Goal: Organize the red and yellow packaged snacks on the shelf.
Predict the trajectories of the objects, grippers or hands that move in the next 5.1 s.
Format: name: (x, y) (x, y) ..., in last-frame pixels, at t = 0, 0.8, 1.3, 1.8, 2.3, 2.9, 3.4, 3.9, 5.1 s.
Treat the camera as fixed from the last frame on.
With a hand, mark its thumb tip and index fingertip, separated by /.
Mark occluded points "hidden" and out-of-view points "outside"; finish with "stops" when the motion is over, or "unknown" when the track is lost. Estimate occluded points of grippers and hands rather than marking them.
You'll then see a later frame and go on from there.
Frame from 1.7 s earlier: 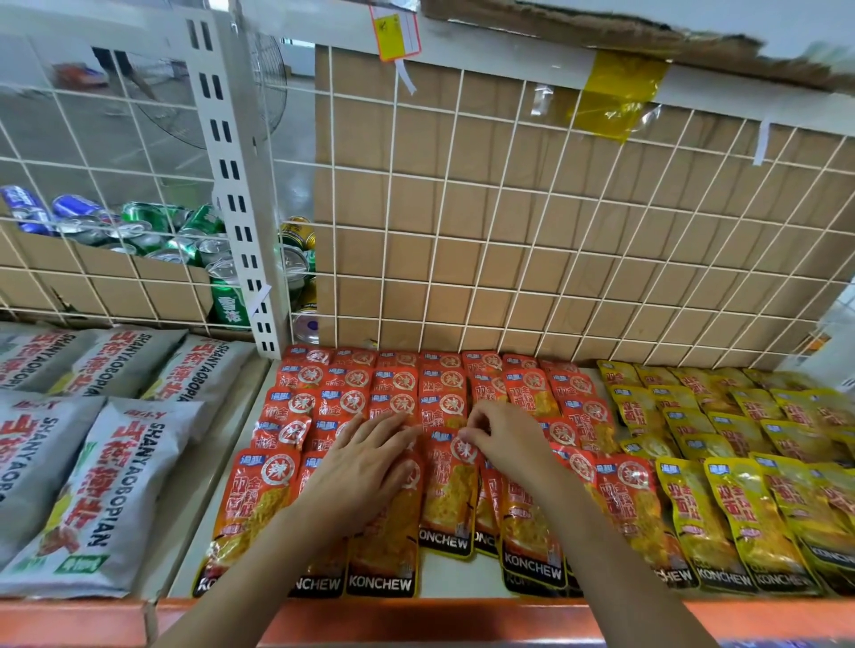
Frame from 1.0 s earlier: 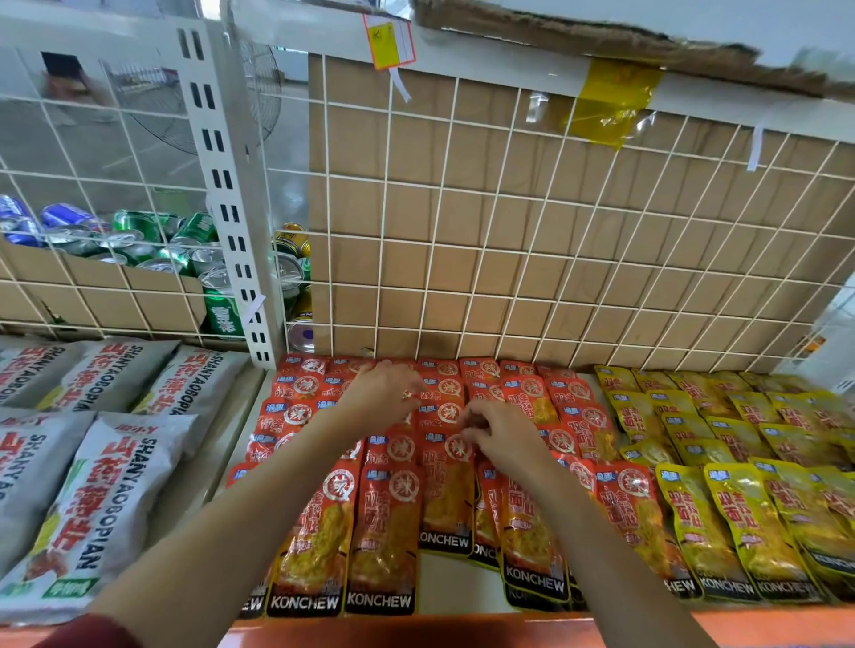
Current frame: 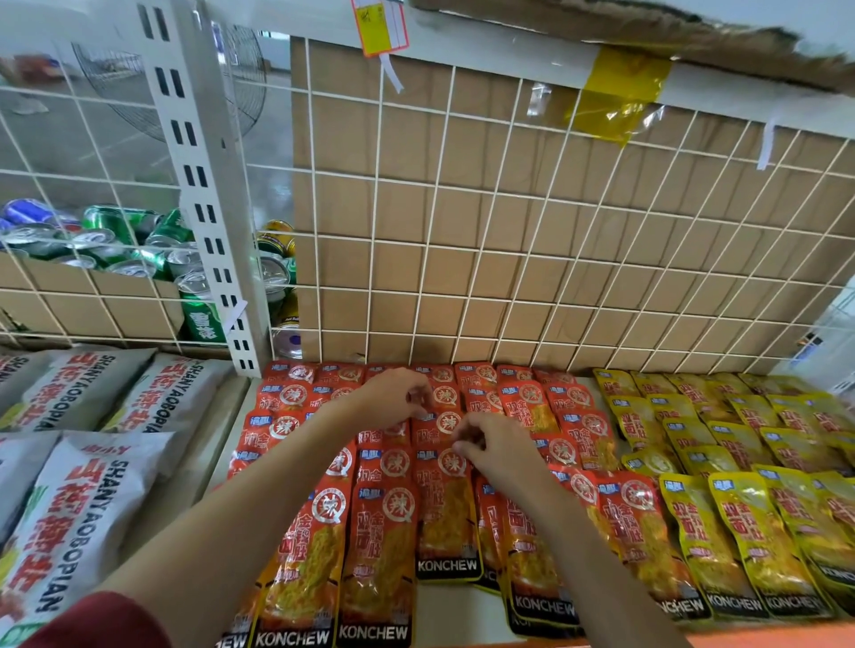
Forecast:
red KONCHEW snack packet: (533, 557) (536, 542) (533, 543) (452, 529) (453, 554) stops
red KONCHEW snack packet: hidden hidden hidden (537, 611) (537, 611) (537, 611) hidden hidden (509, 548)
left hand: (426, 408)/(435, 404) (516, 484)/(513, 449) (522, 470)/(520, 468) (432, 465)/(436, 465) (436, 486)/(439, 461) (433, 559)/(429, 477) (427, 554)/(411, 492) (428, 527)/(407, 495) (523, 471)/(498, 446)
right hand: (450, 436)/(448, 434) (559, 474)/(554, 462) (564, 488)/(565, 449) (516, 484)/(511, 451) (478, 502)/(470, 454) (442, 505)/(444, 459) (427, 573)/(440, 466) (440, 550)/(457, 453) (553, 502)/(531, 449)

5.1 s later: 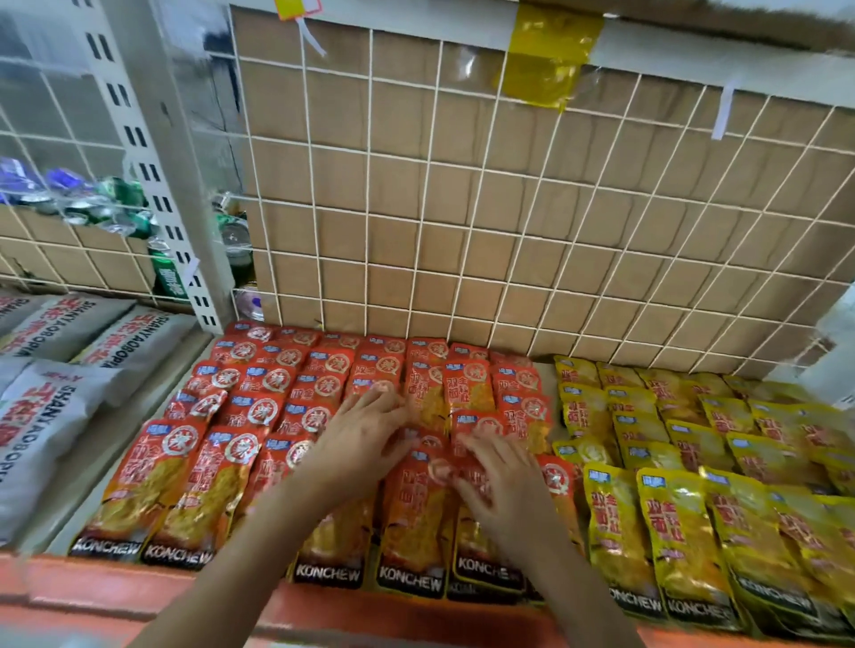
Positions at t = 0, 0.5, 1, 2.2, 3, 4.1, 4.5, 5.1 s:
red KONCHEW snack packet: (415, 514) (416, 516) (419, 508) (419, 508) (419, 508) (419, 508) (420, 505) (423, 480)
red KONCHEW snack packet: (481, 528) (490, 527) (469, 486) (423, 396) (425, 394) (424, 380) (428, 377) (429, 374)
left hand: (423, 437)/(423, 417) (426, 448)/(429, 447) (418, 394)/(429, 389) (420, 353)/(417, 353) (416, 350)/(415, 351) (412, 397)/(426, 385) (416, 386)/(423, 386) (417, 376)/(422, 376)
right hand: (450, 470)/(454, 422) (462, 471)/(457, 425) (468, 441)/(471, 411) (441, 383)/(445, 348) (437, 376)/(443, 346) (436, 394)/(436, 400) (417, 440)/(441, 423) (436, 408)/(439, 410)

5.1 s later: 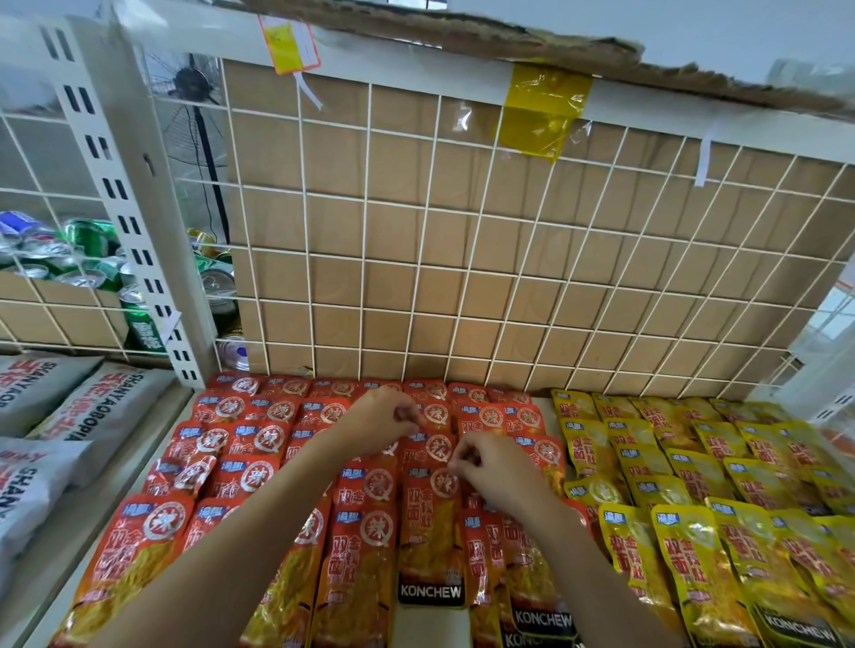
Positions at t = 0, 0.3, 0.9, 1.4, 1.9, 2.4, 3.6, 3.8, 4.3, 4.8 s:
red KONCHEW snack packet: (534, 569) (534, 569) (534, 569) (534, 569) (534, 569) (534, 569) (438, 566) (427, 583) stops
left hand: (419, 422)/(423, 421) (418, 424)/(423, 422) (417, 425)/(424, 427) (412, 415)/(421, 415) (423, 423)/(432, 423) (432, 418)/(437, 413) (418, 480)/(433, 484) (412, 493)/(426, 495) (416, 515)/(411, 496) (429, 582)/(425, 484)
right hand: (442, 457)/(446, 458) (439, 455)/(442, 455) (436, 458)/(441, 460) (437, 459)/(442, 458) (436, 456)/(441, 456) (453, 437)/(458, 433) (528, 493)/(523, 475) (511, 495)/(506, 474) (494, 503)/(488, 482) (442, 471)/(442, 451)

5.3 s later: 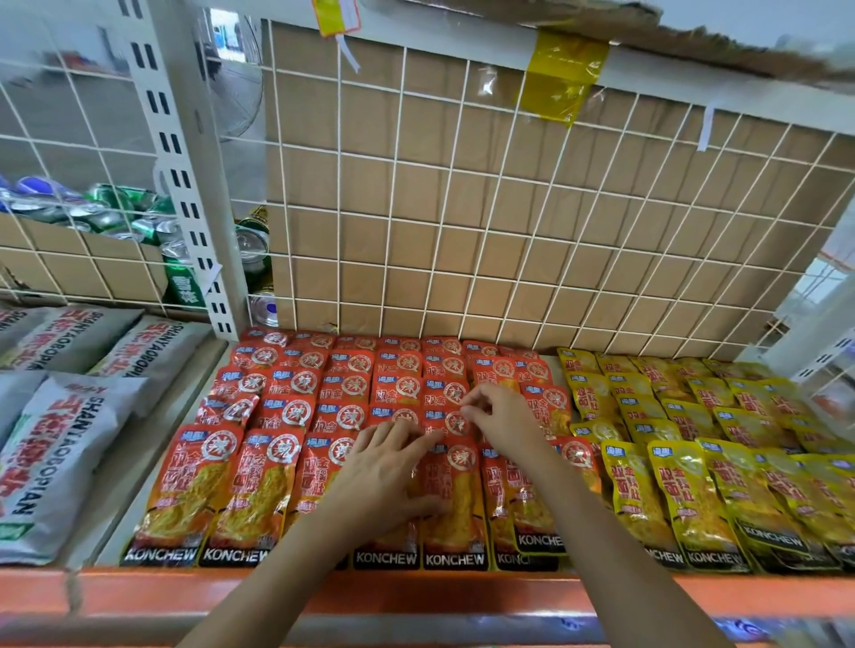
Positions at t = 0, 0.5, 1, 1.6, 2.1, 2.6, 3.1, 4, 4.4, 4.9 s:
red KONCHEW snack packet: hidden hidden hidden hidden (502, 421) (503, 418) (507, 407) (507, 395) (508, 393) (522, 390)
left hand: (455, 506)/(445, 418) (452, 504)/(445, 419) (448, 502)/(448, 428) (452, 435)/(452, 400) (468, 362)/(473, 351) (486, 359)/(491, 354) (482, 356)/(491, 354) (476, 354)/(485, 353) (477, 353)/(485, 352) (491, 361)/(498, 355)
right hand: (458, 405)/(459, 403) (461, 400)/(463, 404) (460, 402)/(463, 405) (494, 389)/(496, 376) (516, 398)/(517, 371) (508, 402)/(508, 388) (512, 391)/(518, 391) (505, 378)/(511, 374) (505, 380)/(513, 376) (533, 381)/(531, 375)

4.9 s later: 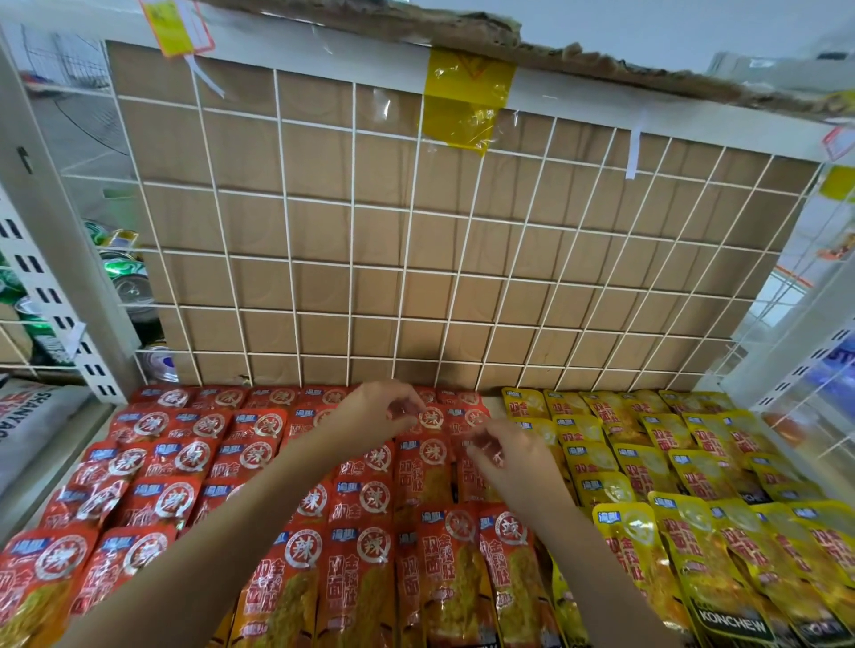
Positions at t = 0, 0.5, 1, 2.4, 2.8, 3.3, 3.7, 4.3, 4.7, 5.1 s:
red KONCHEW snack packet: (453, 577) (456, 588) (524, 572) (512, 581) (503, 576) (441, 592) (436, 593) (432, 598) (428, 589) (428, 589)
red KONCHEW snack packet: hidden (411, 603) (439, 608) (431, 543) (430, 543) (426, 498) stops
left hand: (418, 416)/(426, 409) (405, 471)/(415, 465) (441, 559)/(442, 501) (419, 451)/(429, 448) (408, 471)/(422, 463) (405, 472)/(424, 467) stops
right hand: (464, 440)/(463, 432) (431, 528)/(457, 504) (521, 497)/(526, 505) (509, 506)/(518, 513) (500, 502)/(508, 507) (430, 510)/(440, 514) (422, 519)/(434, 511) (399, 626)/(417, 492) (388, 637)/(410, 507) (391, 639)/(416, 500)

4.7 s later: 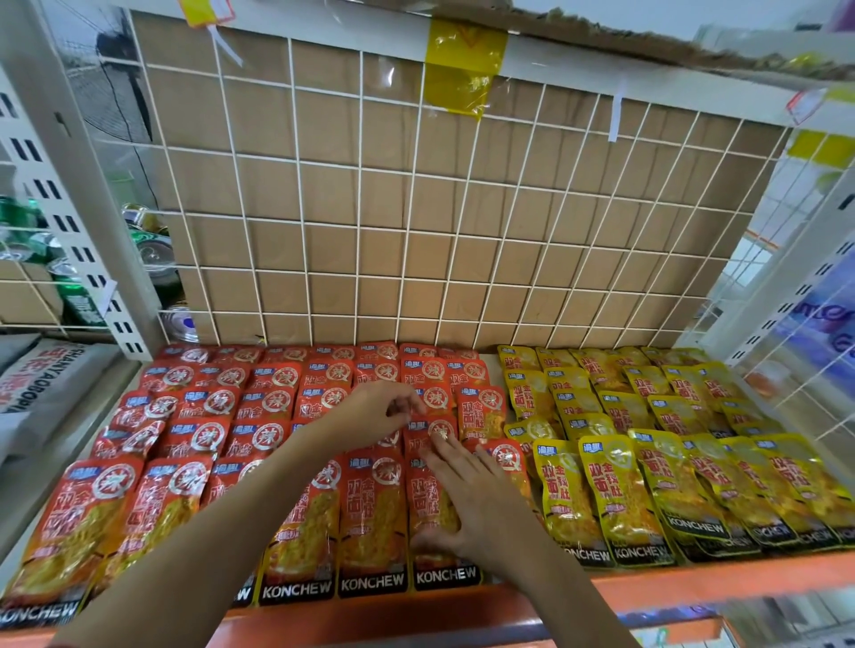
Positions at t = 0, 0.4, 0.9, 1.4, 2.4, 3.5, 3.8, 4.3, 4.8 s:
left hand: (409, 415)/(425, 413) (409, 413)/(424, 413) (413, 418)/(423, 412) (414, 418)/(424, 411) (412, 395)/(420, 373) (437, 369)/(438, 345) (445, 363)/(454, 350) stops
right hand: (403, 535)/(417, 442) (406, 534)/(423, 432) (425, 557)/(430, 435) (419, 555)/(429, 434) (469, 423)/(479, 382) (482, 392)/(491, 367) (485, 387)/(485, 372) (478, 382)/(481, 369) (476, 386)/(481, 373)

